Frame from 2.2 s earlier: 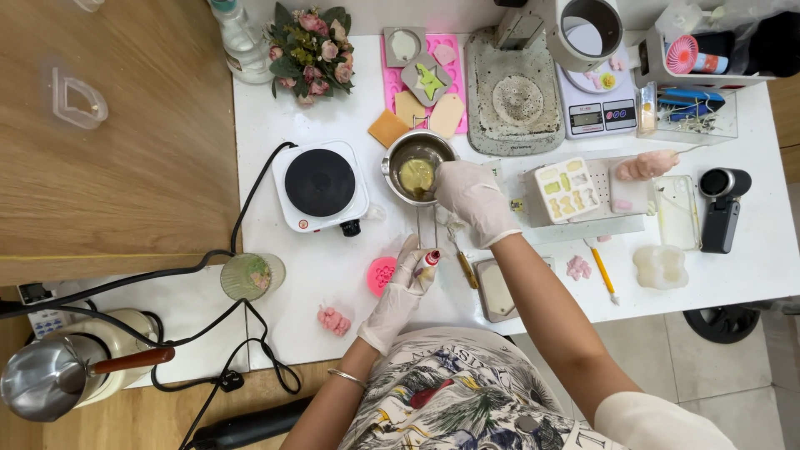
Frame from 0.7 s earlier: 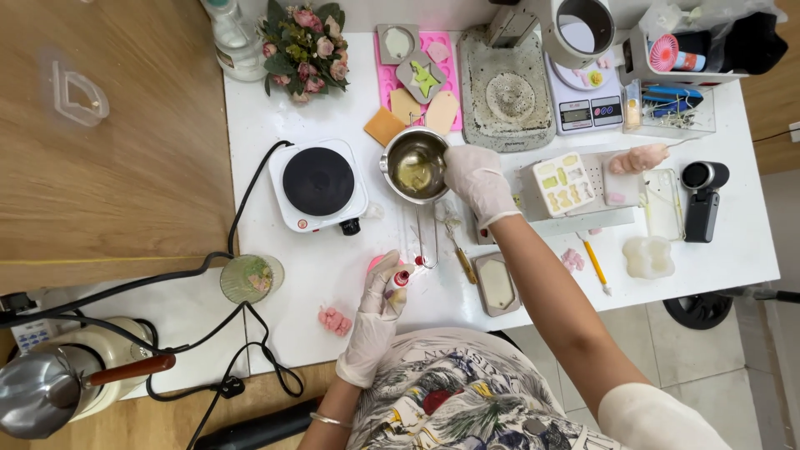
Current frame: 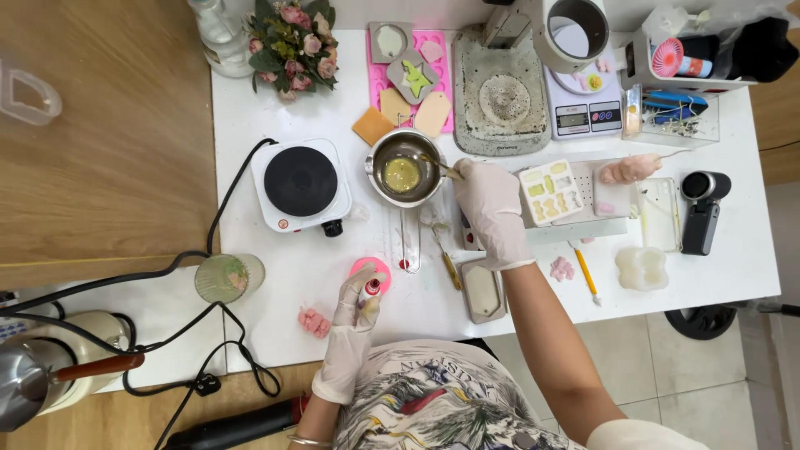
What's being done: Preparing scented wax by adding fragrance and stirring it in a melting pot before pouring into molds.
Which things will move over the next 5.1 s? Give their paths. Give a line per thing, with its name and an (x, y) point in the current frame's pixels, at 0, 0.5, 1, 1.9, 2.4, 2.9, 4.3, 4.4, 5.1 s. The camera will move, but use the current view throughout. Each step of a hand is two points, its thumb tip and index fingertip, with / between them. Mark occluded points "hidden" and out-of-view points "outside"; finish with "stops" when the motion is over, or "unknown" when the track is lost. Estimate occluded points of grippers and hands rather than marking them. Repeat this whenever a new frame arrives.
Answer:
small fragrance bottle with red neck: (370, 294) (361, 285) stops
thin metal stirring spoon: (439, 165) (436, 177) (442, 169) (432, 180) (414, 165) (409, 168) (411, 184) (410, 174) (406, 173)
left hand: (379, 300)/(375, 273) (371, 295)/(368, 273) stops
right hand: (453, 174)/(456, 175) (447, 183)/(449, 179) (453, 173)/(452, 163) (442, 182)/(439, 176) (414, 182)/(414, 172) (413, 179)/(410, 172) (410, 187)/(408, 181) (411, 188)/(407, 179) (419, 183)/(413, 179)

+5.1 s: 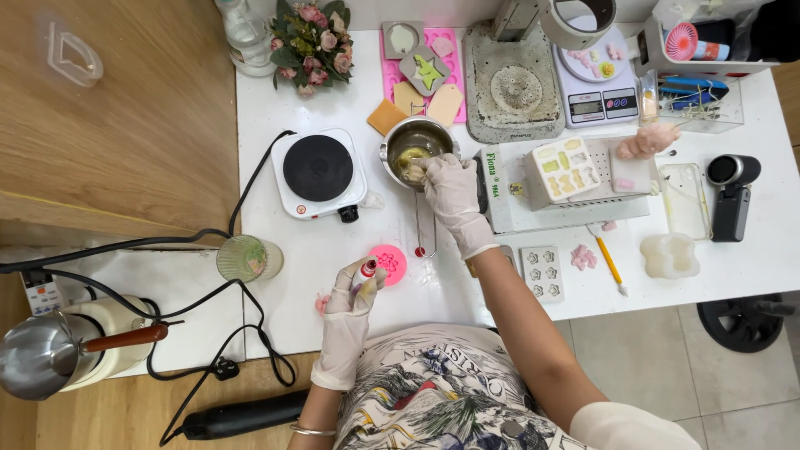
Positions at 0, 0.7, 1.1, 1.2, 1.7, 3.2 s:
thin metal stirring spoon: (416, 164) (423, 167) (434, 153) (444, 148) (436, 159) (424, 184)
left hand: (375, 282)/(374, 265) (376, 283)/(373, 266) (373, 284)/(372, 266) (375, 283)/(373, 265) (379, 279)/(376, 261) (371, 277)/(357, 258)
right hand: (429, 173)/(423, 169) (429, 169)/(427, 164) (448, 154)/(446, 149) (460, 143)/(458, 141) (454, 161)/(451, 156) (440, 186)/(435, 178)

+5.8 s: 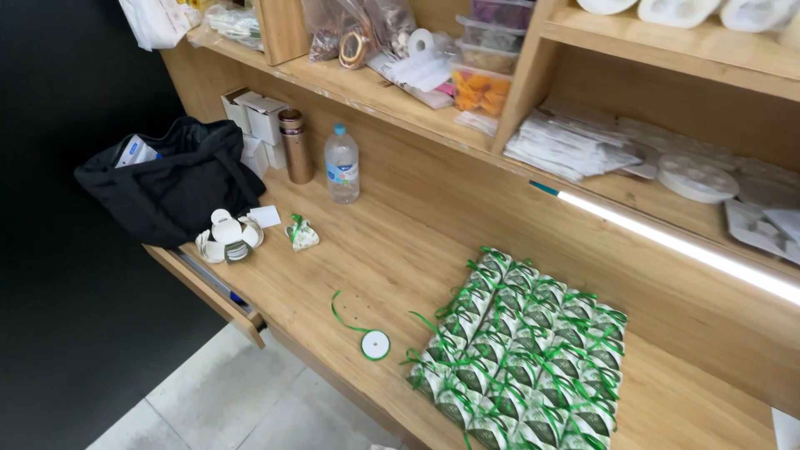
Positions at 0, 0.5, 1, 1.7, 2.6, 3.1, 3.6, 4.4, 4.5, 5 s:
clear lidded box of blue and cream dried flowers: (486, 58) (486, 58) (486, 58) (486, 58) (489, 58) (494, 62) (453, 34) (407, 138) (391, 128) (379, 103)
stack of clear boxes with purple and pale dried flowers: (496, 21) (496, 21) (496, 21) (496, 21) (504, 13) (499, 12) (504, 22) (474, 66) stops

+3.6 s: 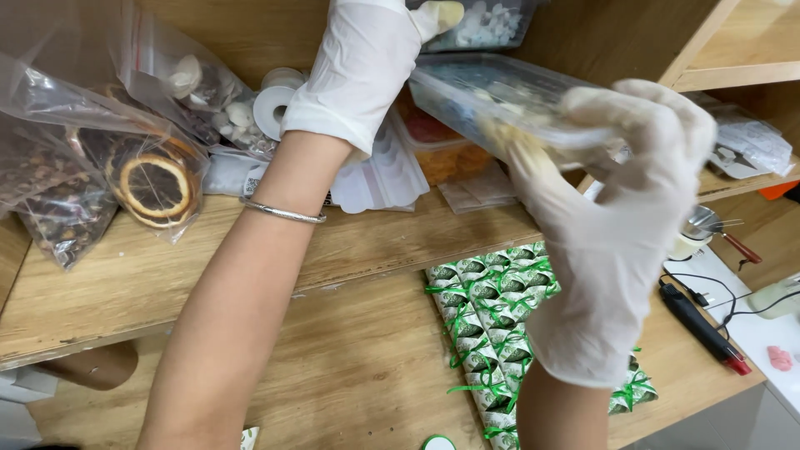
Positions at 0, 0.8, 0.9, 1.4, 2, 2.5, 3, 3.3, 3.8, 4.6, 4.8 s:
clear lidded box of blue and cream dried flowers: (519, 110) (484, 316) (432, 316) (352, 281) (331, 276) (319, 275) (318, 276) (318, 276) (305, 253) (284, 245) (283, 240)
stack of clear boxes with purple and pale dried flowers: (481, 19) (462, 116) stops
left hand: (462, 13)/outside (378, 351)/(318, 193) (397, 425)/(307, 253) (337, 342)/(270, 287) (326, 335)/(255, 285) (328, 345)/(224, 283) (319, 339)/(207, 283) (310, 342)/(200, 277) (293, 312)/(175, 275) (375, 302)/(249, 243) (374, 292)/(258, 232)
right hand: (512, 137)/(575, 108) (535, 371)/(571, 356) (484, 373)/(518, 342) (404, 337)/(417, 272) (358, 337)/(357, 291) (353, 345)/(362, 299) (348, 344)/(347, 317) (380, 379)/(368, 301) (385, 330)/(379, 292) (350, 321)/(329, 294) (345, 317)/(338, 295)

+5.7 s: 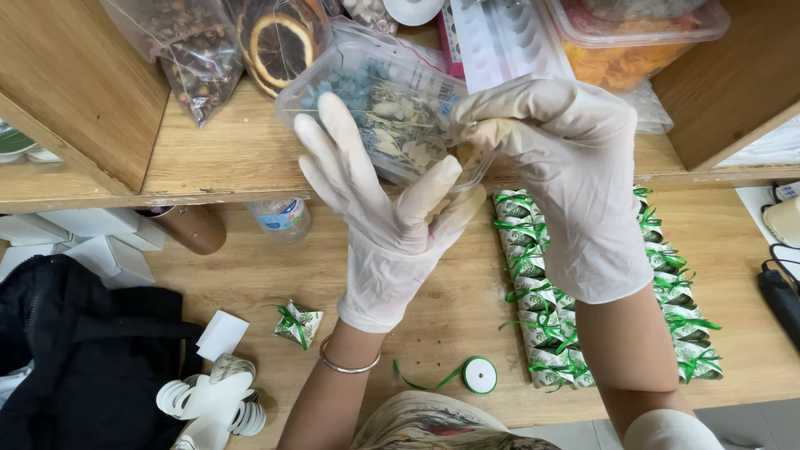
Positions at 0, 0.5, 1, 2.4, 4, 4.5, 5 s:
clear lidded box of blue and cream dried flowers: (385, 112) (383, 103) (384, 108) (382, 96) (392, 167) stops
left hand: (473, 184)/(442, 156) (459, 176)/(462, 154) (458, 193)/(421, 202) (462, 182)/(423, 172) (420, 206)/(380, 120) (436, 214)/(396, 128) (397, 206)/(245, 39)
right hand: (474, 130)/(477, 127) (472, 134)/(483, 133) (456, 98)/(479, 97) (447, 170)/(452, 125) unknown

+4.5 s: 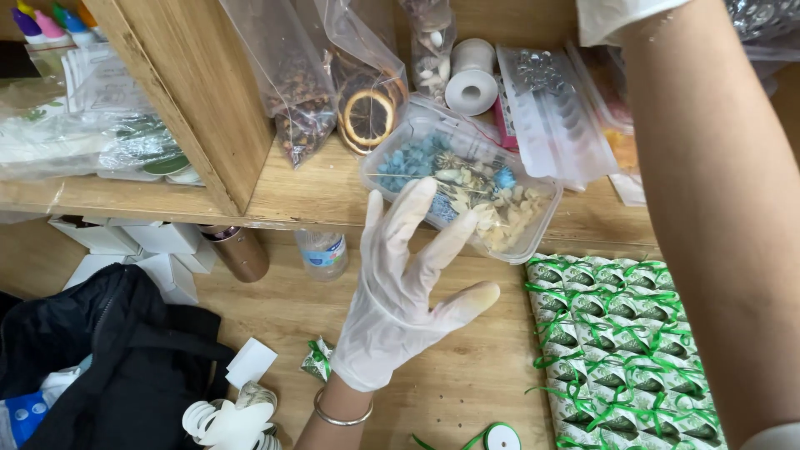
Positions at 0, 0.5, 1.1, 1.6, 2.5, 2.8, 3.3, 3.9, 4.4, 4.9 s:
zip bag of pink dried petals: hidden hidden (528, 379) (535, 410) outside (553, 413) (542, 392) (574, 374) (569, 363) (568, 369)
left hand: (492, 286)/(470, 213) (486, 283)/(373, 143) (479, 449)/(466, 342) (495, 406)/(492, 413) (538, 425)/(532, 431) (535, 413)/(524, 425) (534, 388)/(533, 387) (530, 386)/(534, 344) (523, 373)/(522, 337) (516, 374)/(523, 347)

